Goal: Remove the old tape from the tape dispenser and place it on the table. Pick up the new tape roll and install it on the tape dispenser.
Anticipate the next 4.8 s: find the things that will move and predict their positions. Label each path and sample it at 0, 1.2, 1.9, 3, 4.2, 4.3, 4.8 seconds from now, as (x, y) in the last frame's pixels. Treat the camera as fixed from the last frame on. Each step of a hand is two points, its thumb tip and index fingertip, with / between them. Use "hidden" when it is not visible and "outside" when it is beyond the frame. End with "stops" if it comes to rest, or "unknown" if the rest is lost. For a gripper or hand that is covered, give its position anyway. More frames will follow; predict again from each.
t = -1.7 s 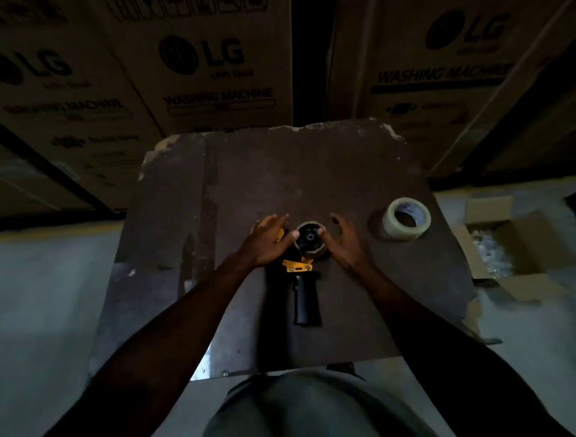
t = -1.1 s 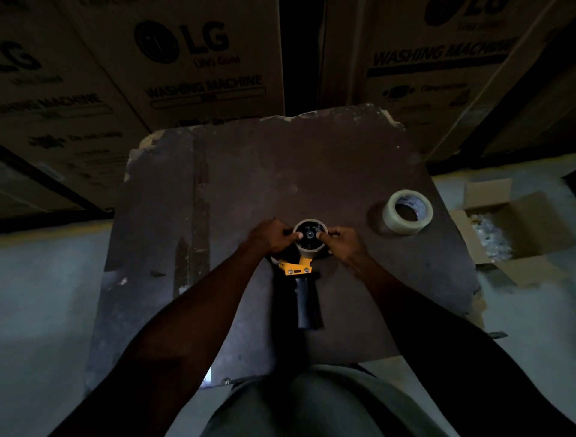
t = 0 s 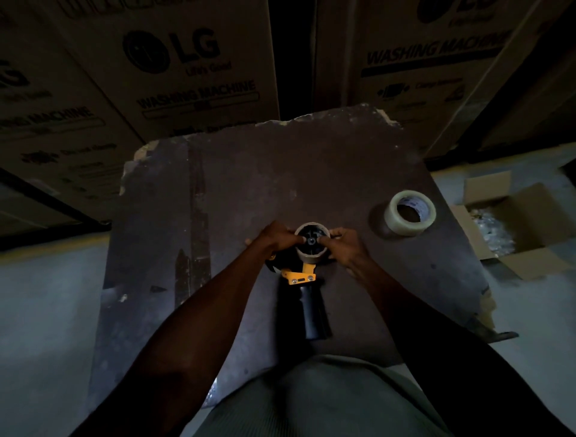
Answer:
empty cardboard tape core: (312, 240) (316, 239) (316, 236) (365, 254) (462, 317) (464, 318) (473, 330)
left hand: (306, 241)/(300, 240) (302, 224)/(302, 238) (304, 220)/(302, 238) (347, 229)/(342, 254) (322, 301)/(320, 292) (320, 303)/(316, 293) (303, 306)/(307, 296)
right hand: (318, 240)/(321, 240) (329, 231)/(326, 232) (331, 228)/(328, 231) (382, 249)/(379, 249) (486, 331)/(482, 327) (489, 328)/(487, 327) (336, 307)/(336, 313)

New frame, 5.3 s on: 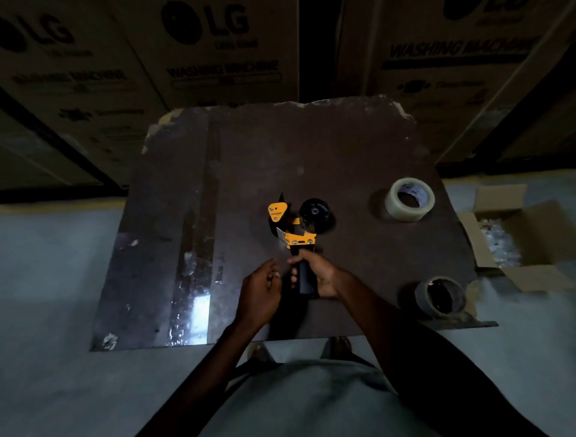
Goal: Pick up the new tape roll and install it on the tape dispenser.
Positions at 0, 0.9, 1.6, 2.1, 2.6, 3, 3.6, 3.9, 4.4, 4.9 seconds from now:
yellow and black tape dispenser: (301, 239) (321, 175) (330, 108) (327, 101) (324, 111) (320, 148) (304, 230) (301, 243) stops
left hand: (275, 274)/(277, 260) (274, 157)/(285, 169) (284, 72)/(299, 81) (279, 76)/(295, 82) (287, 113)/(297, 119) (285, 155)/(275, 146) (272, 224)/(267, 216) (272, 236)/(270, 222) (297, 245)/(291, 221) (383, 208)/(374, 185)
right hand: (294, 259)/(291, 264) (305, 201)/(305, 212) (308, 136)/(310, 150) (303, 136)/(306, 141) (305, 146)/(305, 150) (304, 180)/(304, 183) (301, 246)/(298, 258) (299, 263)/(298, 271) (319, 247)/(341, 240) (398, 210)/(429, 192)

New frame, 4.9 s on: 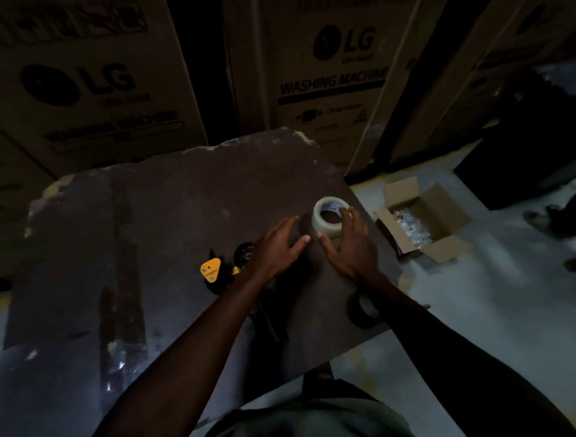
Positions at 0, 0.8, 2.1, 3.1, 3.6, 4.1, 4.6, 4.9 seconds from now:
full roll of clear tape: (330, 216) (331, 213) (263, 225) (245, 228) (244, 233) (246, 229) (246, 228) (242, 226)
left hand: (307, 235)/(294, 215) (321, 226)/(316, 214) (263, 225)/(254, 204) (248, 230)/(224, 194) (245, 232)/(222, 195) (252, 245)/(222, 194) (251, 244)/(222, 196) (245, 237)/(218, 192)
right hand: (320, 233)/(342, 210) (330, 231)/(339, 194) (277, 222)/(277, 203) (252, 216)/(250, 191) (248, 240)/(246, 193) (250, 225)/(242, 197) (253, 228)/(242, 189) (252, 233)/(242, 185)

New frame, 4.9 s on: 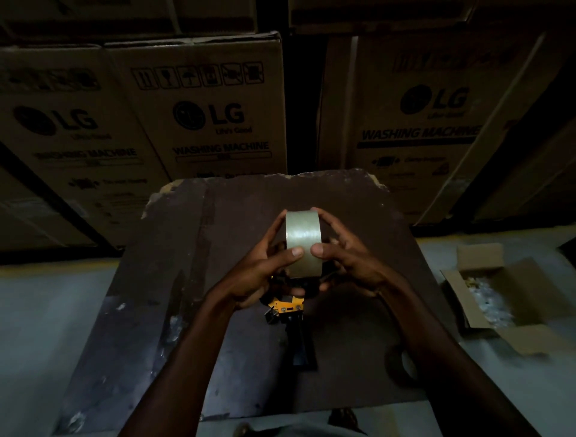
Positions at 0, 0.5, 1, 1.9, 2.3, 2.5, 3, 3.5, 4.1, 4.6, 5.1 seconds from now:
full roll of clear tape: (303, 243) (304, 247) (305, 250) (303, 267) (308, 271) (308, 273) (308, 270) (315, 266) (309, 281) (305, 284) (303, 279)
left hand: (304, 252)/(290, 212) (298, 240)/(294, 212) (294, 235)/(295, 214) (295, 244)/(292, 234) (292, 244)/(290, 238) (286, 245)/(287, 242) (281, 257)/(279, 255) (268, 254)/(264, 253) (258, 257)/(258, 259) (259, 260)/(261, 260) (244, 248)/(254, 252)
right hand: (310, 251)/(311, 210) (309, 255)/(314, 205) (308, 255)/(315, 205) (300, 263)/(293, 237) (304, 272)/(297, 232) (303, 276)/(300, 234) (303, 277)/(303, 231) (324, 281)/(305, 228) (331, 297)/(296, 253) (327, 302)/(291, 258) (320, 304)/(291, 260)

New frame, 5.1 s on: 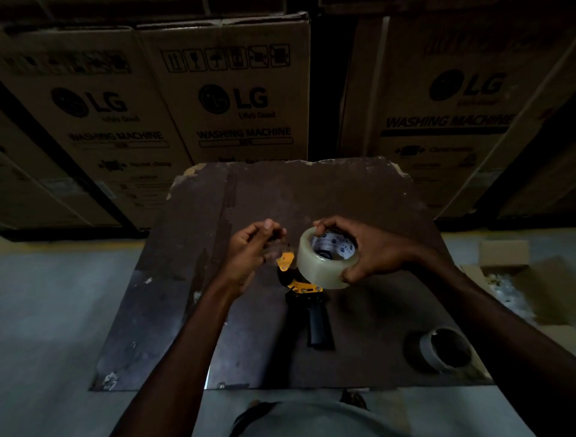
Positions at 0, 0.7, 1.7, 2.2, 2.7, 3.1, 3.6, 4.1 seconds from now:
full roll of clear tape: (328, 257) (319, 241) (319, 247) (319, 253) (320, 255) (319, 256) (319, 256) (321, 261)
left hand: (271, 225)/(279, 229) (295, 235)/(299, 245) (301, 239)/(299, 254) (303, 246)/(297, 261) (303, 251)/(299, 261) (302, 254)/(301, 260) (303, 255)/(300, 263) (306, 259)/(300, 262)
right hand: (344, 281)/(317, 238) (328, 241)/(332, 206) (333, 240)/(334, 243) (333, 247)/(333, 251) (333, 251)/(334, 253) (332, 253)/(333, 253) (332, 253)/(333, 251) (333, 257)/(333, 257)

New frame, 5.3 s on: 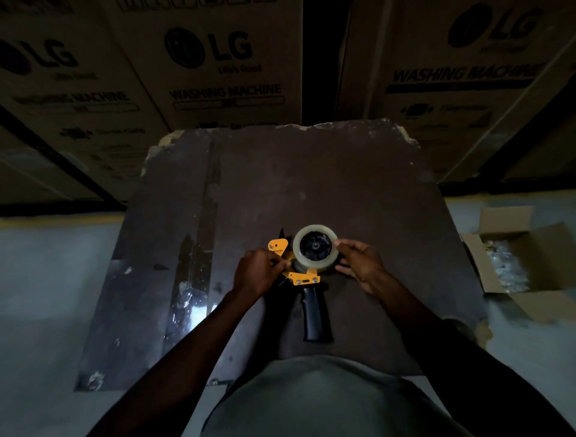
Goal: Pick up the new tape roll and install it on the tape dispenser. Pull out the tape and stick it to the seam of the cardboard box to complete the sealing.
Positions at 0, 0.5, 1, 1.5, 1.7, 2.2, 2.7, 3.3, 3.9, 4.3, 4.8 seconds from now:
yellow and black tape dispenser: (304, 278) (306, 278) (306, 277) (312, 275) (313, 278) (309, 296) (308, 300) (309, 302) (305, 301) stops
full roll of clear tape: (316, 248) (316, 248) (317, 247) (321, 245) (322, 249) (313, 262) stops
left hand: (289, 261)/(285, 264) (298, 265)/(291, 262) (289, 266)/(282, 264) (259, 277)/(255, 276) (255, 272)/(252, 271) (256, 268)/(256, 265) (260, 273)/(265, 269) (268, 267)/(269, 284) (273, 278)/(274, 279) stops
right hand: (335, 242)/(336, 242) (322, 289)/(326, 297) (298, 298)/(298, 301) (308, 294)/(310, 298) (308, 298)/(310, 303) (309, 314)/(309, 319) (308, 321)/(309, 326) (311, 322)/(311, 328) (310, 318)/(313, 292) (289, 314)/(286, 297) (286, 300)/(292, 297)

